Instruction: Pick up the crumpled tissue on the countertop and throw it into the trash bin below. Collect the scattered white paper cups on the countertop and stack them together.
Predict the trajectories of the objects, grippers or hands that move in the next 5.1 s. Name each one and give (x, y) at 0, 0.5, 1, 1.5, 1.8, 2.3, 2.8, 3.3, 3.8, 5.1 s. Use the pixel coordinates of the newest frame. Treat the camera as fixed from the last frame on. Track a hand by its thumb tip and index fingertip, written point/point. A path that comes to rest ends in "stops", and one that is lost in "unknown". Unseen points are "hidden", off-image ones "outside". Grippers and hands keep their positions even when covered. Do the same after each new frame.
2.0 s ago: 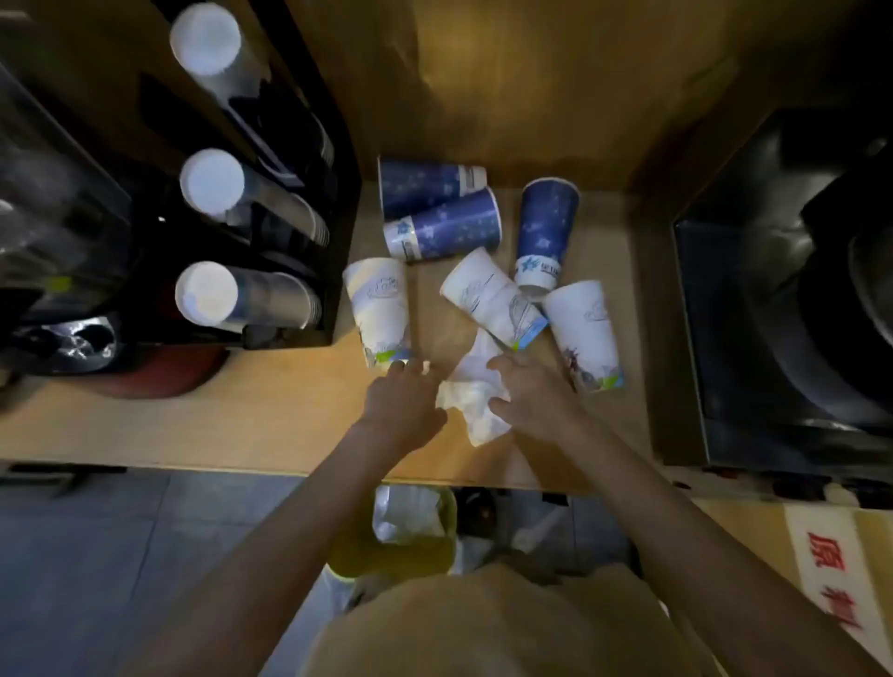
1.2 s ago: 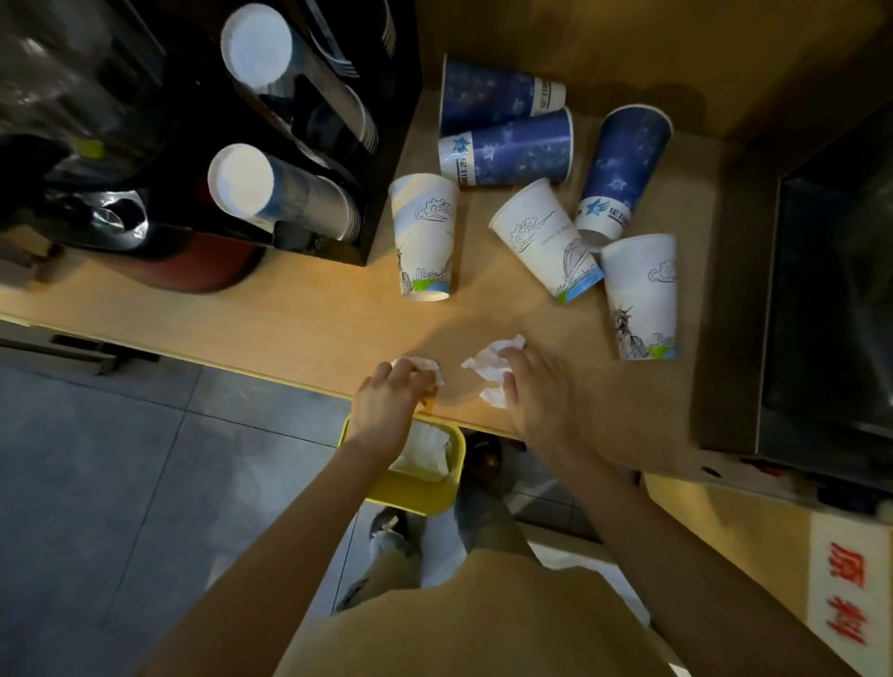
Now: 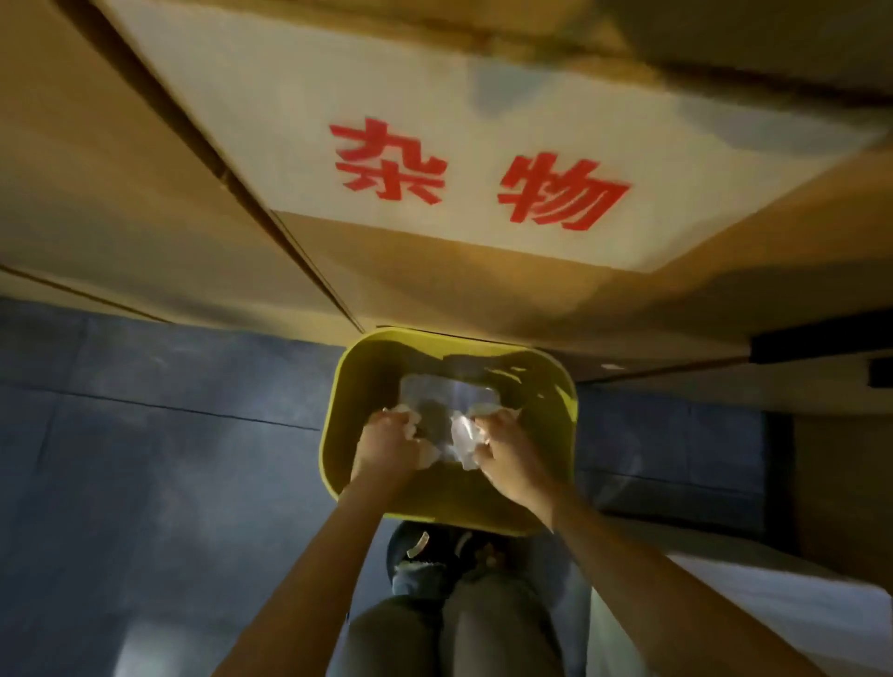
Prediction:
crumpled white tissue: (414, 436) (406, 415) hidden hidden hidden hidden hidden hidden hidden hidden
left hand: (419, 440)/(416, 419) (418, 440)/(411, 435) (451, 347)/(424, 397) unknown
right hand: (479, 443)/(464, 432) (472, 437)/(461, 429) (564, 309)/(552, 368) unknown

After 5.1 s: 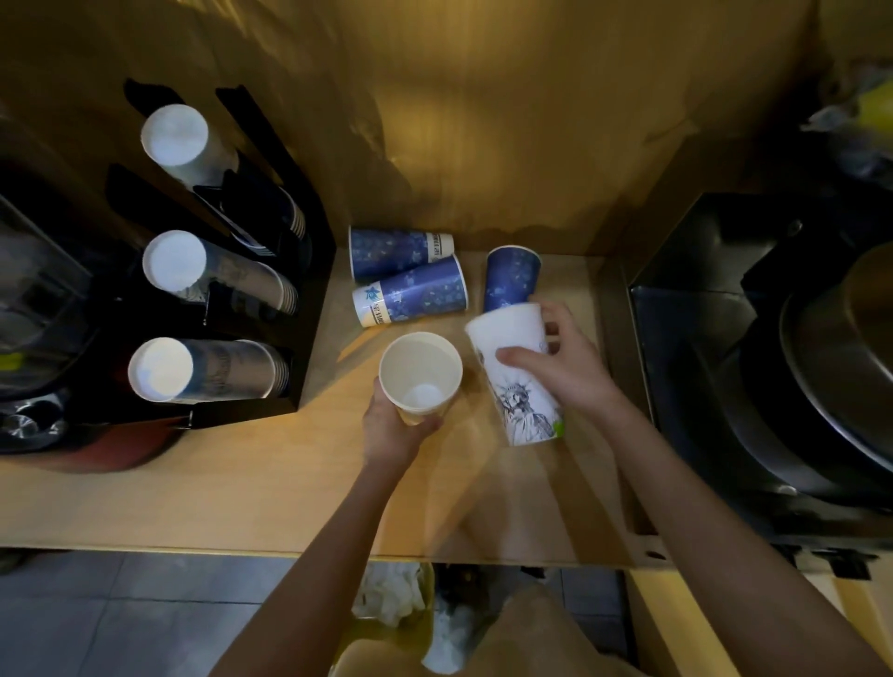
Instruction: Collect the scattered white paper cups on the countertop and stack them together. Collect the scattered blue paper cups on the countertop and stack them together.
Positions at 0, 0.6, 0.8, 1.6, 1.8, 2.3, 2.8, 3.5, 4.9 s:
white paper cup: (420, 384) (415, 406) (418, 388) (348, 362) (345, 355) (346, 346) stops
white paper cup: (420, 371) (416, 398) (420, 378) (346, 355) (345, 348) hidden hidden hidden hidden
white paper cup: (516, 374) (419, 352) (419, 372) (345, 352) (344, 345) stops
blue paper cup: (412, 293) (412, 293) (412, 293) (412, 293) (412, 293) (412, 293) (410, 290) (478, 264) (462, 285)
blue paper cup: (511, 276) (511, 276) (511, 276) (511, 276) (511, 276) (511, 276) (507, 298) (544, 249) (464, 274)
left hand: (440, 422)/(394, 373) (440, 421)/(393, 368) (437, 416)/(394, 375) (376, 387)/(305, 325) (373, 381)/(305, 319) (367, 291)/(350, 267) (443, 294)/(431, 242) (491, 292)/(450, 232) (481, 314)/(435, 272)
right hand: (498, 350)/(526, 296) (412, 392)/(448, 309) (415, 409)/(447, 340) (348, 393)/(368, 317) (345, 387)/(367, 313) (425, 285)/(421, 279) (482, 279)/(533, 276) (529, 250)/(558, 238) (468, 211)/(478, 231)

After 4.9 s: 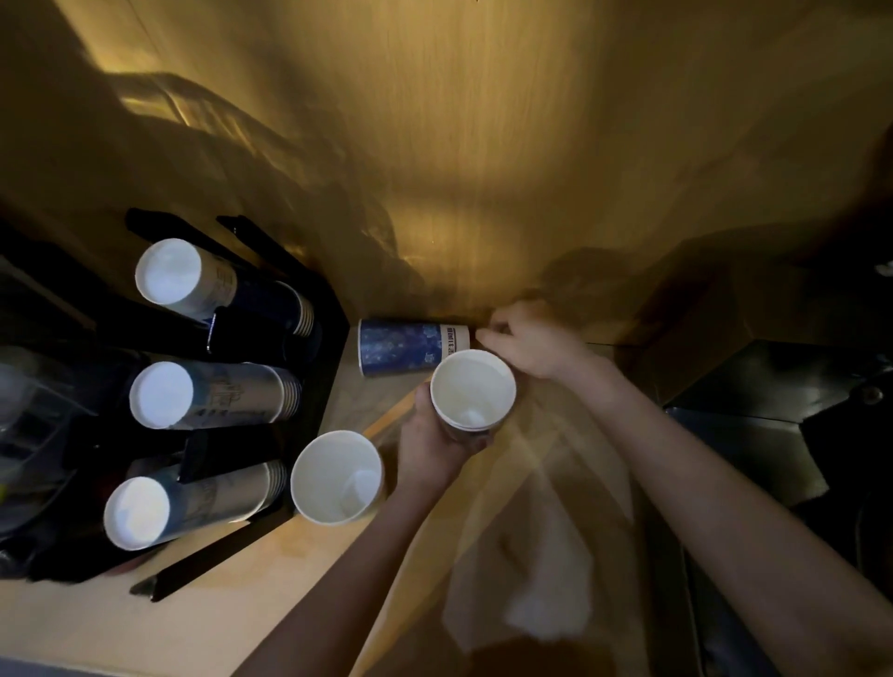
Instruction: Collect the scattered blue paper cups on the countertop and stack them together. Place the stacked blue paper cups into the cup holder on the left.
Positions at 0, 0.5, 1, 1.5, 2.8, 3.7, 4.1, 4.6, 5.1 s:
blue paper cup: (472, 398) (453, 393) (453, 390) (471, 403) (472, 408) (392, 357) (157, 247) outside (110, 239)
blue paper cup: (473, 389) (454, 383) (454, 381) (472, 397) (471, 405) (392, 391) (93, 294) outside (62, 250)
blue paper cup: (410, 346) (409, 338) (437, 341) (455, 245) (472, 398) (414, 408) (127, 318) outside (88, 256)
left hand: (490, 438)/(442, 385) (476, 426)/(424, 385) (477, 425)/(429, 383) (487, 450)/(442, 398) (487, 456)/(445, 394) (388, 402)/(410, 316) (59, 358)/outside outside (112, 279)/(24, 178)
right hand: (479, 330)/(490, 346) (445, 346)/(444, 321) (475, 363)/(485, 340) (497, 306)/(510, 278) (454, 446)/(503, 350) (437, 312)/(399, 374) (141, 371)/(175, 294) (64, 320)/(80, 180) (123, 317)/(168, 220)

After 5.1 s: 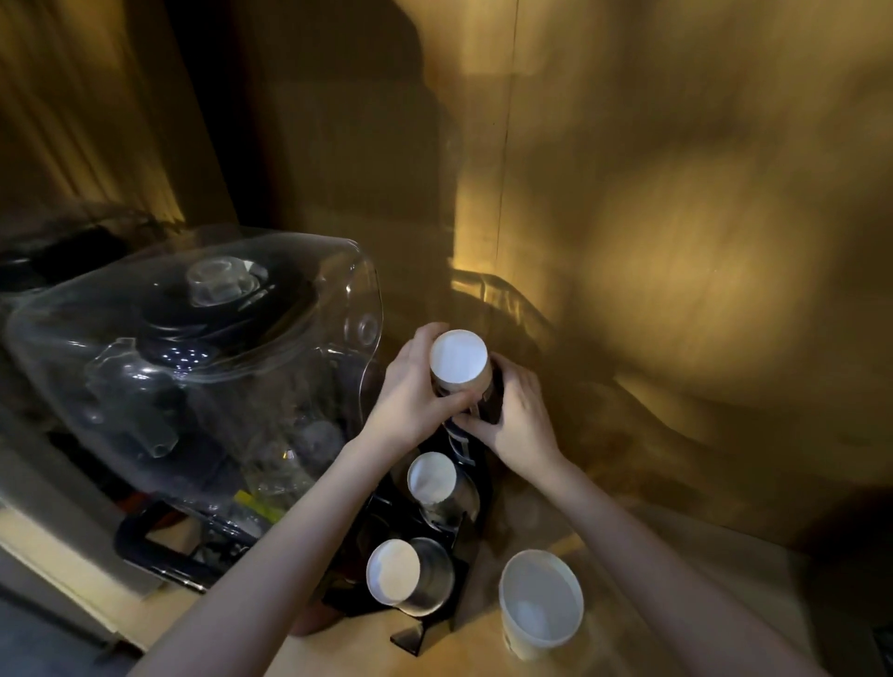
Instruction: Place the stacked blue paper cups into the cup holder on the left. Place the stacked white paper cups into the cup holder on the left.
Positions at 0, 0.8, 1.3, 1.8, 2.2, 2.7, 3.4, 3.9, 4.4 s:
white paper cup: (539, 603) (539, 603) (539, 603) (542, 611) (546, 614) (566, 603) (459, 521) (374, 550) (373, 562)
white paper cup: (541, 597) (541, 597) (541, 597) (544, 600) (548, 594) (579, 615) (454, 545) (372, 561) (371, 570)
blue paper cup: (462, 367) (467, 389) (467, 402) stops
left hand: (479, 394)/(454, 330) (472, 413)/(469, 354) (525, 644)/(532, 551) (539, 648)/(519, 547) (567, 647)/(508, 532) (567, 664)/(558, 548) (404, 606)/(391, 482) (372, 602)/(352, 489) (376, 608)/(347, 521)
right hand: (452, 417)/(487, 360) (512, 448)/(518, 435) (579, 609)/(584, 559) (568, 612)/(560, 610) (580, 598)/(576, 618) (628, 574)/(536, 607) (425, 620)/(470, 506) (350, 617)/(409, 511) (368, 606)/(404, 518)

